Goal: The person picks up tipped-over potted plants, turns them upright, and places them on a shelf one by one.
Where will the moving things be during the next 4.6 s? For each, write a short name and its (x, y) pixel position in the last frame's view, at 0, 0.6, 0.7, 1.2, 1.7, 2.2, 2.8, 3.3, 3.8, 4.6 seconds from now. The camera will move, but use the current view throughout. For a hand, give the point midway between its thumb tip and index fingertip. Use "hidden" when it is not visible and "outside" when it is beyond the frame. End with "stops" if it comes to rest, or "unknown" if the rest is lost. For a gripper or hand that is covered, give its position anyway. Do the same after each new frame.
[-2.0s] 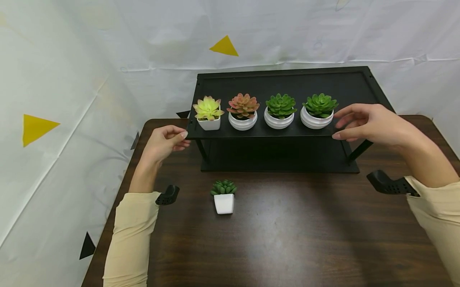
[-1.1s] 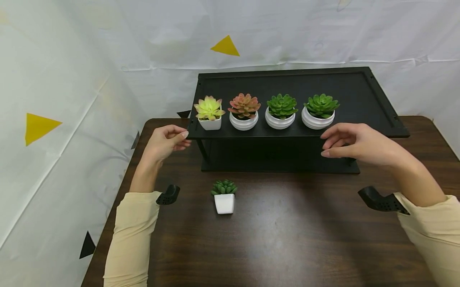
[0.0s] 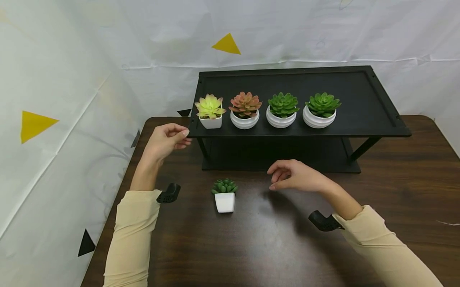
right hand: (270, 180) (251, 193) (249, 195) (242, 198) (238, 200) (235, 203) (239, 196) (240, 188) (231, 188) (230, 189)

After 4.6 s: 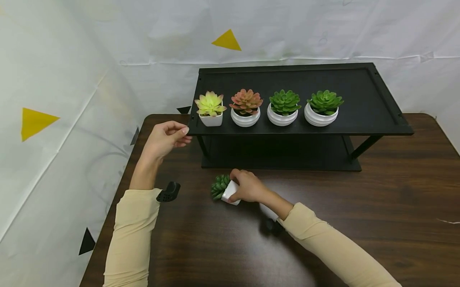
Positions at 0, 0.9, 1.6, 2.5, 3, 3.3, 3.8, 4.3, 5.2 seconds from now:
dark green succulent in a square white pot: (226, 190) (229, 189) (232, 189) (247, 191) (251, 191) (251, 192) (250, 192) (252, 193) (278, 182)
right hand: (231, 188) (229, 187) (235, 186) (254, 187) (258, 188) (257, 189) (257, 188) (258, 189) (284, 181)

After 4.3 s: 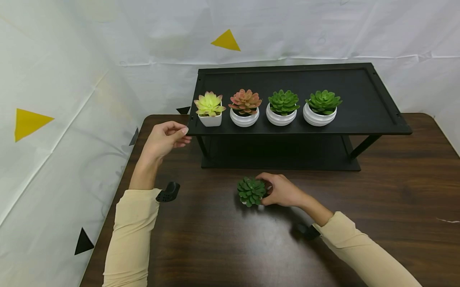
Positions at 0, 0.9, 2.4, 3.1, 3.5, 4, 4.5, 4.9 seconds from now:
dark green succulent in a square white pot: (252, 193) (277, 182) (349, 138) (367, 116) (368, 110) (365, 103) stops
right hand: (258, 189) (284, 181) (355, 139) (373, 117) (373, 111) (370, 106) stops

